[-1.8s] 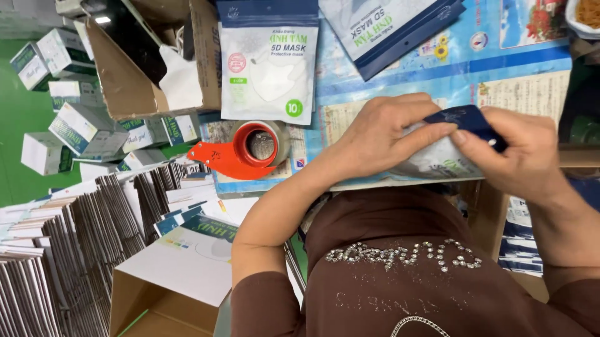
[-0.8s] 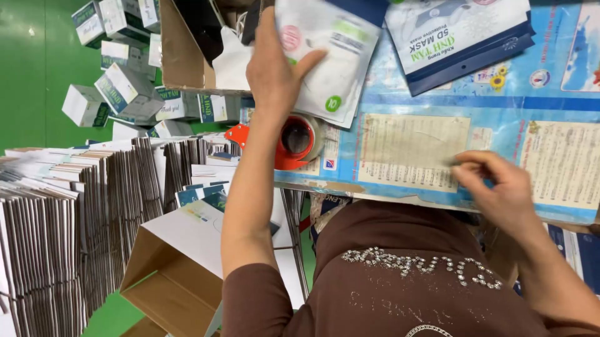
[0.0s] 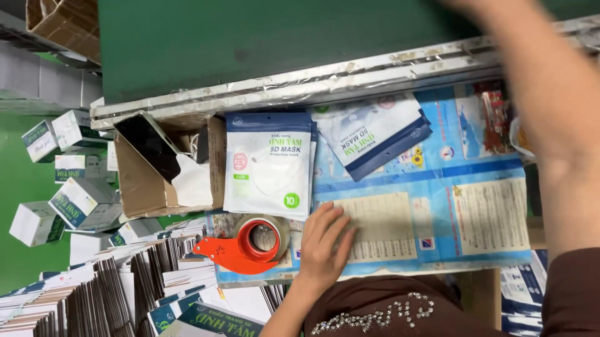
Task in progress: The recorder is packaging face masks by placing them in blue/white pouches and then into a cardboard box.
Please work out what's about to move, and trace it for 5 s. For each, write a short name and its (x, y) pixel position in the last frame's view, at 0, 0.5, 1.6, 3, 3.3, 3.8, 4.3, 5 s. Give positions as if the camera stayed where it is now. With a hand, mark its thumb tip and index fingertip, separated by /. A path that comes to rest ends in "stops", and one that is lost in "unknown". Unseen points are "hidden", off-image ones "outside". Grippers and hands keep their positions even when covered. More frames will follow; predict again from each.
blue and white mask pouch: (368, 133) (368, 133) (368, 133) (363, 125) (367, 129) (377, 185) (421, 232) (440, 278)
bundle of white masks: hidden (405, 36) (397, 256) (465, 171) (458, 177) (460, 218) hidden hidden
left hand: (351, 230)/(346, 216) (348, 225)/(318, 187) (394, 264)/(392, 240) (380, 162)/(380, 160) (373, 159)/(377, 149) (411, 206)/(407, 197) (458, 293)/(454, 279) (445, 283)/(442, 270)

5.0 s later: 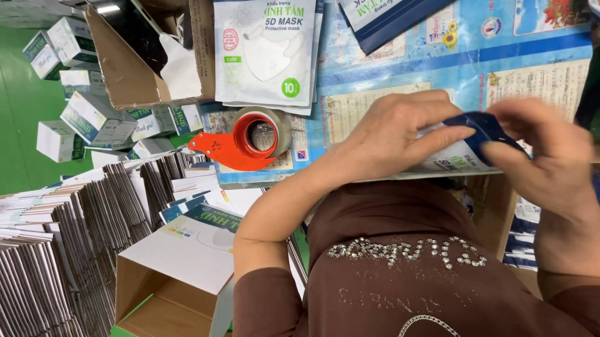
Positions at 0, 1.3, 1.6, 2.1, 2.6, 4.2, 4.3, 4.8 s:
blue and white mask pouch: (459, 145) (259, 30) (256, 23) (436, 173) (406, 111) hidden hidden hidden
stack of filled mask pouches: (269, 53) (269, 53) (259, 30) (434, 146) (403, 82) (210, 281) hidden hidden
left hand: (466, 138)/(465, 127) (241, 29)/(207, 23) (238, 26)/(208, 23) (359, 160)/(293, 85) (375, 134)/(351, 94) (204, 245)/(212, 238) (210, 219)/(212, 212) (205, 257)/(198, 249)
right hand: (484, 139)/(493, 109) (297, 49)/(314, 28) (256, 50)/(279, 10) (444, 135)/(496, 49) (430, 158)/(457, 82) (369, 131)/(365, 124) (371, 139)/(365, 123) unknown

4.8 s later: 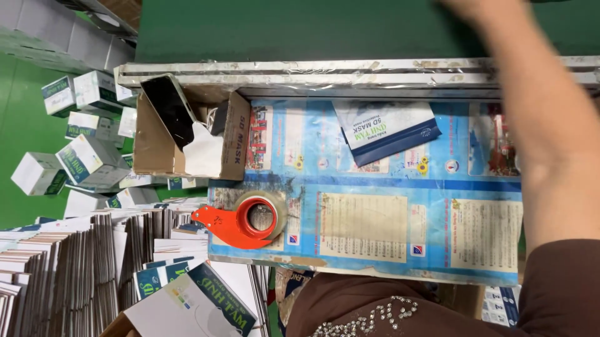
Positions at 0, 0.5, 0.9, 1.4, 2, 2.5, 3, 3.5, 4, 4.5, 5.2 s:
bundle of white masks: hidden hidden (390, 223) (408, 255) (426, 293) (410, 243) (409, 251) (479, 190) (484, 190) (477, 213) (446, 192)
blue and white mask pouch: (384, 129) (384, 129) (384, 129) (384, 129) (384, 129) (384, 129) (384, 129) (384, 125) (386, 143) (384, 159) (385, 166)
stack of empty mask pouches: (386, 133) (386, 133) (386, 133) (386, 133) (386, 133) (386, 133) (386, 133) (386, 131) (388, 150) (376, 151) (376, 151)
left hand: (164, 327)/(158, 317) (285, 262)/(260, 249) (376, 226)/(375, 205) (349, 296)/(382, 242) (346, 284)/(399, 273) (388, 262)/(395, 243) (389, 260)/(397, 243) (386, 164)/(386, 137) (412, 204)/(391, 160) (393, 199)/(392, 196) (402, 200)/(401, 194)

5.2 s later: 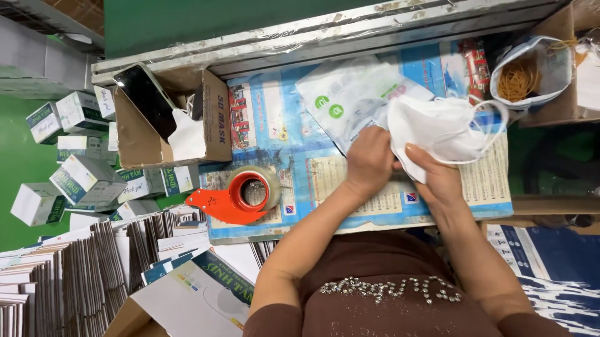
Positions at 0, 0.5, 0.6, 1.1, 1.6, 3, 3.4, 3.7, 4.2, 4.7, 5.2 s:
bundle of white masks: (436, 129) (486, 154) (486, 189) hidden hidden hidden hidden hidden hidden hidden hidden
blue and white mask pouch: (370, 112) (392, 126) (394, 133) (412, 179) (415, 177) (265, 106) (267, 113) stops
bundle of white masks: hidden hidden hidden hidden hidden hidden outside (370, 154) (433, 178) (396, 201) (461, 133)
blue and white mask pouch: (337, 86) (337, 86) (337, 86) (337, 86) (337, 86) (337, 86) (337, 86) (337, 86) (337, 86) (337, 86) (366, 92)
left hand: (392, 143)/(390, 137) (425, 167)/(416, 155) (431, 175)/(417, 153) (444, 211)/(442, 184) (414, 165)/(406, 161) (268, 110)/(244, 86) (329, 107)/(295, 66) (364, 165)/(364, 140) (315, 148)/(375, 154) (390, 203)/(392, 180) (380, 128)/(382, 119)
right hand: (413, 150)/(419, 128) (439, 164)/(441, 149) (436, 166)/(437, 150) (445, 199)/(443, 196) (428, 169)/(430, 162) unknown

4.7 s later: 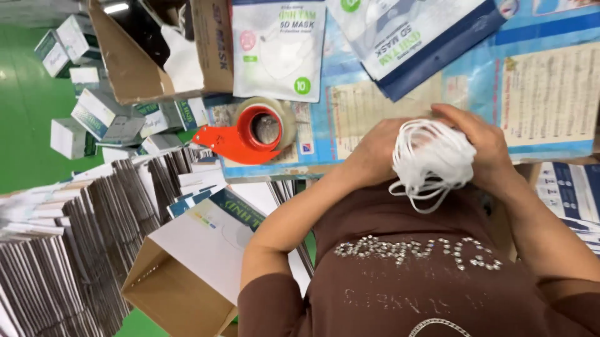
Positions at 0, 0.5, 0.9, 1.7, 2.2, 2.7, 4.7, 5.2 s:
bundle of white masks: (431, 157) (540, 64) (526, 72) (496, 58) (460, 132) hidden hidden hidden
blue and white mask pouch: (410, 31) (406, 9) (399, 18) (421, 16) (424, 51) (453, 130) (258, 22) (252, 28)
left hand: (424, 160)/(431, 134) (421, 60)/(426, 46) (425, 62)/(418, 53) (419, 42)/(422, 29) (471, 116)/(464, 81) (512, 159)/(510, 104) (285, 44)/(258, 8) (304, 24)/outside
right hand: (433, 146)/(440, 103) (496, 77)/(489, 60) (478, 86)/(485, 64) (455, 70)/(465, 38) (452, 108)/(475, 77) (469, 136)/(470, 126) unknown

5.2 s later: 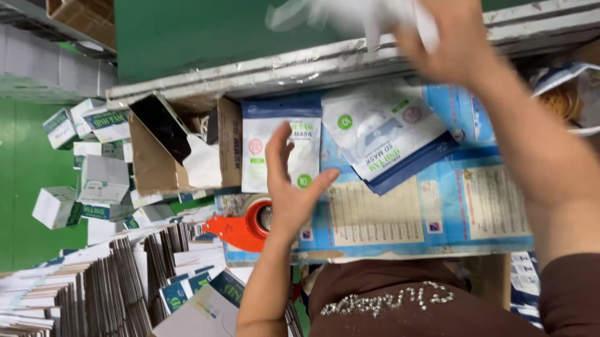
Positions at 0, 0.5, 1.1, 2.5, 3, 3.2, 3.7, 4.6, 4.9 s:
bundle of white masks: (366, 17) (398, 201) (417, 213) (498, 172) (498, 178) (462, 233) hidden hidden hidden
blue and white mask pouch: (385, 130) (385, 130) (385, 130) (389, 120) (408, 155) (397, 149) (443, 212) (449, 247) (450, 247)
left hand: (337, 165)/(290, 123) (397, 217)/(394, 186) (414, 240)/(414, 219) (412, 166)/(412, 161) (444, 193)/(442, 190) (444, 207)/(432, 189) (474, 259)/(473, 238) (456, 249)/(456, 238) (467, 251)/(463, 244)
right hand: (397, 29)/(394, 16) (398, 235)/(406, 177) (415, 219)/(424, 186) (464, 185)/(467, 161) (452, 190)/(448, 169) (450, 210)/(449, 195) (449, 222)/(450, 206) (457, 244)/(465, 242) (464, 244)/(465, 244)

